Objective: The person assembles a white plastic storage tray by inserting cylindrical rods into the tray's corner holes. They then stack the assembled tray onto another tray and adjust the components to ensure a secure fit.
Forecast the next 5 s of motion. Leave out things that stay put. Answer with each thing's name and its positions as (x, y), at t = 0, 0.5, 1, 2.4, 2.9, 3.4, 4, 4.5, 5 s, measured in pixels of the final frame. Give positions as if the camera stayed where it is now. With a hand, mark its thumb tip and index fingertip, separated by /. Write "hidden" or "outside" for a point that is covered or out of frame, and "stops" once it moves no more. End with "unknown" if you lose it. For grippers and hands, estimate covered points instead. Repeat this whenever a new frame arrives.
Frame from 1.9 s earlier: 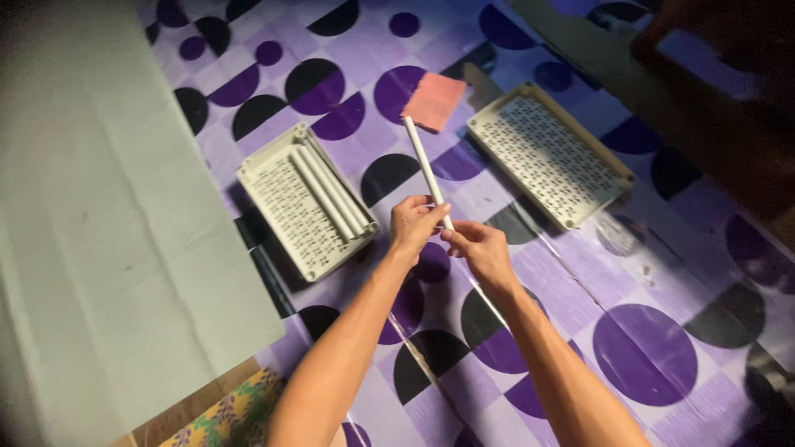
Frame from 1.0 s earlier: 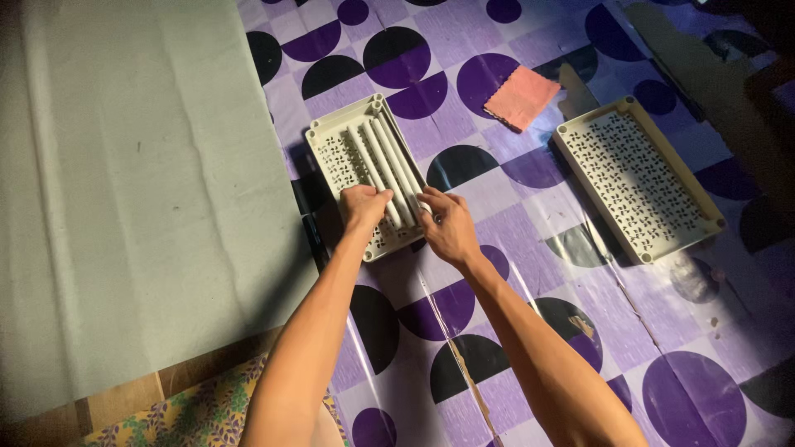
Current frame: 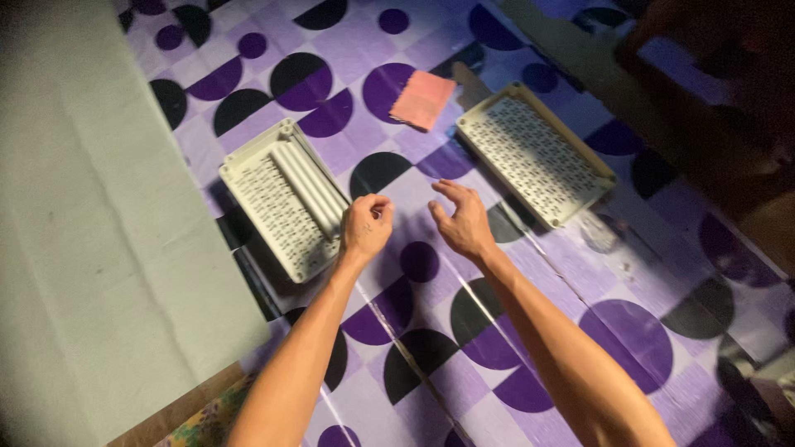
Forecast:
shallow white perforated tray: (534, 154) (534, 154) (530, 154) (415, 157) (388, 173) (321, 183) (304, 196) (301, 200) (300, 222)
left hand: (392, 204)/(387, 203) (506, 222)/(499, 223) (542, 203)/(521, 212) (402, 238)/(388, 214) (374, 245)/(367, 231) (300, 242)/(303, 231) (272, 248)/(277, 244) (271, 243)/(255, 235) (340, 197)/(333, 189)
right hand: (432, 205)/(435, 184) (546, 203)/(552, 186) (586, 197)/(607, 176) (483, 211)/(481, 196) (462, 205)/(453, 197) (378, 198)/(373, 192) (353, 208)/(353, 200) (353, 210)/(355, 199) (396, 181)/(402, 167)

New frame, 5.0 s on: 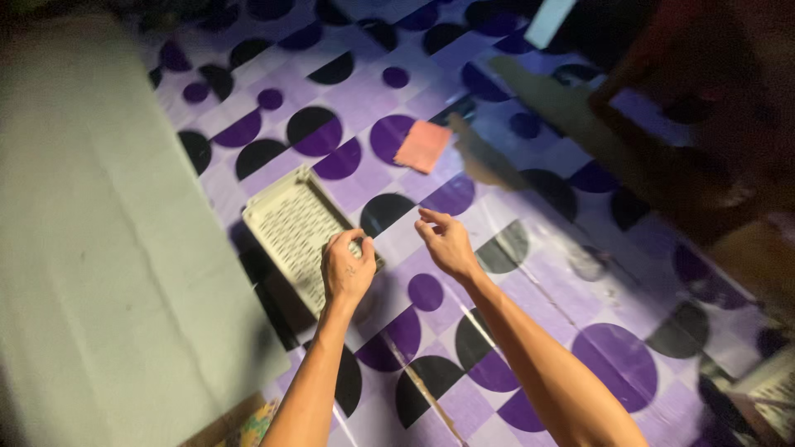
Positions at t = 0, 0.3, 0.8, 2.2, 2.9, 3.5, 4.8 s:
white multi-tier storage rack: (768, 400) (768, 400) (768, 400) (768, 400) outside outside (652, 195)
left hand: (370, 240)/(361, 232) (418, 219)/(410, 209) (532, 185)/(525, 169) unknown
right hand: (420, 224)/(423, 210) (463, 205)/(467, 188) (598, 170)/(611, 146) unknown

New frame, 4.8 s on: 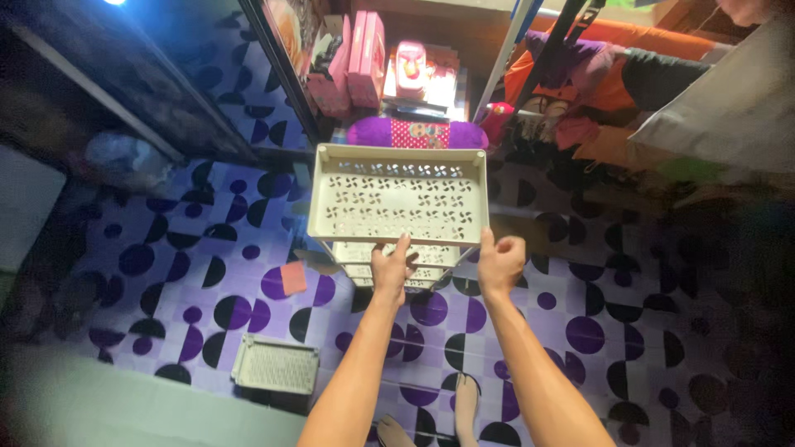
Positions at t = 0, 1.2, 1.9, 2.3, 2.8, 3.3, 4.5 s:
white multi-tier storage rack: (399, 205) (335, 239) (337, 253) (324, 250) (314, 244) (306, 248) (295, 259)
left hand: (406, 239)/(396, 237) (422, 211)/(405, 206) (446, 171)/(442, 166) (421, 163)/(418, 163) (405, 162)/(398, 162) (401, 159)/(395, 162) (390, 153)/(390, 154)
right hand: (485, 227)/(499, 242) (421, 176)/(417, 173) (435, 145)/(423, 150) (425, 155)/(416, 166) (391, 157)/(389, 177) (382, 155)/(379, 175) (394, 176)/(390, 179)

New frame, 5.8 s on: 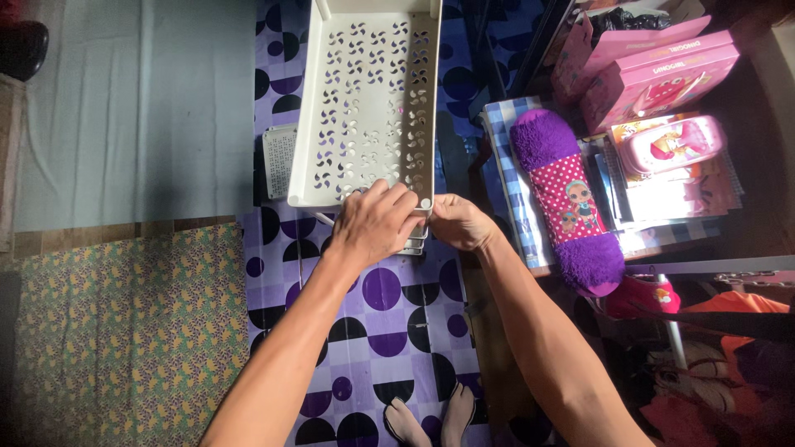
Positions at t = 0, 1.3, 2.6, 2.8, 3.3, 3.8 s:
white multi-tier storage rack: (370, 109) (367, 106) (363, 117) (359, 119) stops
left hand: (419, 219)/(408, 208) (414, 221)/(405, 210) (407, 223)/(421, 216) (414, 223)/(426, 228) (413, 229)/(421, 234) (407, 223)/(420, 220)
right hand: (436, 202)/(418, 212) (430, 205)/(418, 216) (409, 156)/(430, 146) (410, 152)/(415, 162) (410, 163)/(411, 166) (414, 156)/(413, 162)

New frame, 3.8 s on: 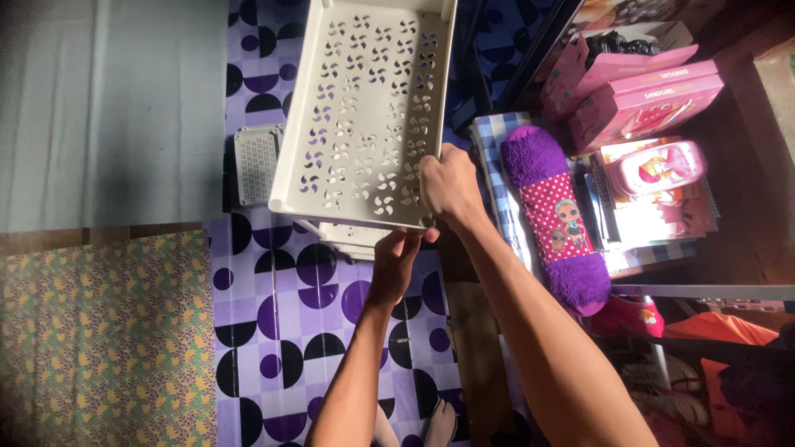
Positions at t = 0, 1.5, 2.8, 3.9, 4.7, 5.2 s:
white multi-tier storage rack: (366, 118) (362, 118) (363, 113) (351, 107) (351, 106) (358, 107)
left hand: (419, 230)/(431, 227) (412, 226)/(422, 228) (434, 217)/(416, 222) (430, 208)/(418, 212) stops
right hand: (433, 158)/(427, 165) (428, 155)/(422, 162) (414, 217)/(408, 222) (400, 201)/(407, 207) (396, 202)/(409, 206) (393, 225)/(395, 224)

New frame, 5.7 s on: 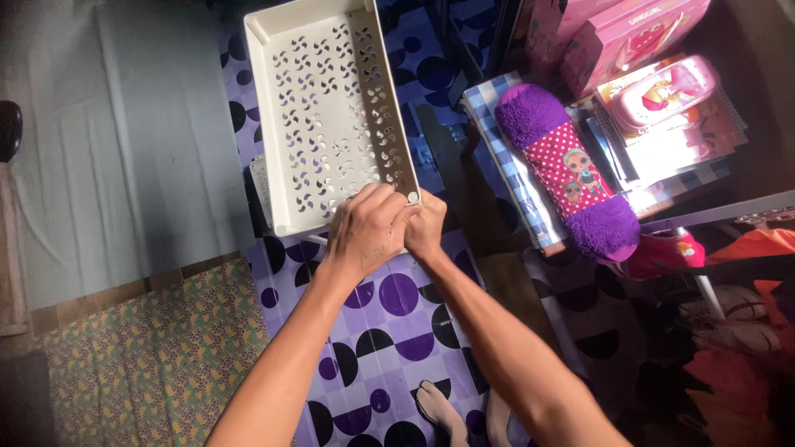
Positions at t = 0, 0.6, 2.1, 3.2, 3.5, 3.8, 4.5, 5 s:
white multi-tier storage rack: (329, 118) (322, 120) (355, 126) (367, 111) (366, 109) (357, 107) stops
left hand: (412, 207)/(398, 213) (408, 211)/(394, 214) (426, 210)/(403, 229) (414, 215)/(396, 238) (409, 218)/(390, 239) (404, 210)/(397, 228) (405, 207)/(382, 226) (402, 206)/(383, 226)
right hand: (397, 196)/(400, 197) (394, 217)/(391, 216) (396, 242)/(395, 238) (415, 231)/(397, 240) (405, 232)/(393, 244) (409, 222)/(405, 241) (396, 219)/(398, 235) (400, 222)/(394, 236)

